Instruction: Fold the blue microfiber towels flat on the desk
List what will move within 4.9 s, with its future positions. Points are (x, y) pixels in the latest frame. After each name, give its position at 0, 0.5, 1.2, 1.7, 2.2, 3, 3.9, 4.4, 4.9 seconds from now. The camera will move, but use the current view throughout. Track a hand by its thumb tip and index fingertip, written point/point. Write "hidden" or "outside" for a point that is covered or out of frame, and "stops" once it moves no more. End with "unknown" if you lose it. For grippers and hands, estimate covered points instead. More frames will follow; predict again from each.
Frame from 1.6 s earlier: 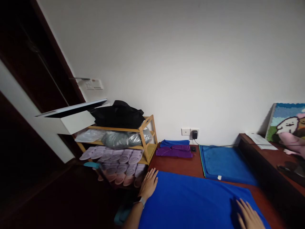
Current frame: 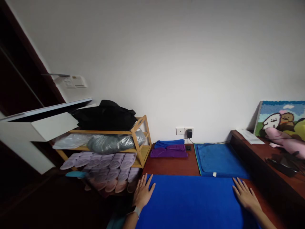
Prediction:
left hand: (154, 184)/(151, 175) (154, 184)/(152, 174) (153, 183)/(152, 174) (153, 183)/(151, 174) (153, 183)/(151, 174) (152, 182)/(151, 173) (155, 201)/(154, 188) (153, 186)/(152, 179) (154, 183)/(152, 174)
right hand: (234, 189)/(234, 179) (173, 189)/(173, 178) (236, 188)/(235, 178) (208, 183)/(208, 174) (206, 187)/(206, 178) (228, 187)/(228, 178) (248, 220)/(241, 201) (198, 190)/(197, 178) (215, 187)/(217, 178)

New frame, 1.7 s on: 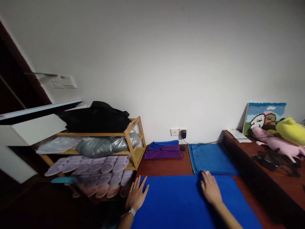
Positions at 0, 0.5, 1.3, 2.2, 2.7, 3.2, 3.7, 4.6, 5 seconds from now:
left hand: (147, 185)/(146, 176) (147, 185)/(145, 176) (146, 184)/(145, 175) (149, 203)/(148, 190) (147, 188)/(146, 181) (148, 185)/(146, 176) stops
right hand: (201, 182)/(201, 173) (199, 186)/(199, 177) (219, 185)/(220, 176) (237, 214)/(231, 197) (192, 189)/(191, 178) (208, 185)/(209, 176) (220, 182)/(219, 175) (228, 185)/(228, 177) (222, 183)/(222, 175)

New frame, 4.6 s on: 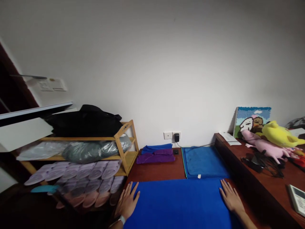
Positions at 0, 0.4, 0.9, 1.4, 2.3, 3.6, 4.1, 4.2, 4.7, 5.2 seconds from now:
left hand: (138, 192)/(137, 182) (138, 194)/(137, 184) (138, 193)/(137, 183) (138, 192)/(137, 182) (139, 194)/(137, 184) (166, 209)/(169, 196) outside/(137, 216) outside/(137, 216) (135, 220)/(136, 206) (136, 220)/(136, 204)
right hand: (219, 189)/(220, 180) (213, 187)/(214, 180) (173, 192)/(174, 182) (218, 189)/(219, 180) (145, 197)/(147, 185) (178, 215)/(177, 199) (204, 224)/(204, 207) (223, 226)/(220, 209) (204, 209)/(203, 194) (206, 207)/(207, 194)

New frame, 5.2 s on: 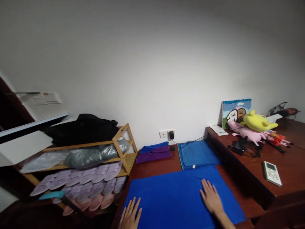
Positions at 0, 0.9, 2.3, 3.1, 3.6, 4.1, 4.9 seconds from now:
left hand: (140, 210)/(139, 198) (140, 187)/(138, 179) (140, 187)/(139, 179) (139, 188)/(139, 181) (135, 190)/(133, 184) outside/(123, 217) outside/(130, 220)
right hand: (200, 191)/(201, 181) (181, 179)/(180, 171) (200, 177)/(200, 170) (203, 173)/(203, 167) (212, 176)/(215, 169) (219, 196)/(218, 185) (221, 199)/(220, 188)

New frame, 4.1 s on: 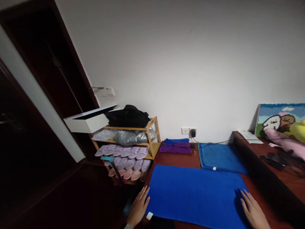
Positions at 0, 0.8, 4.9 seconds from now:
royal blue microfiber towel: (196, 195) (196, 195) (170, 186)
left hand: (148, 197)/(149, 187) (153, 204)/(155, 191) unknown
right hand: (240, 202)/(240, 192) (243, 206)/(242, 196) (153, 162)/(154, 160)

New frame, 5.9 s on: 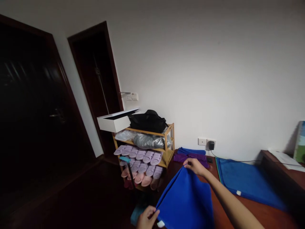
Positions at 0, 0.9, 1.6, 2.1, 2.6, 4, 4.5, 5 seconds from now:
royal blue microfiber towel: (187, 202) outside (248, 214) (206, 207) (203, 208) (205, 213) stops
right hand: (184, 166)/(184, 166) (270, 180)/(258, 172) (271, 164)/(266, 159) (202, 185)/(200, 183) unknown

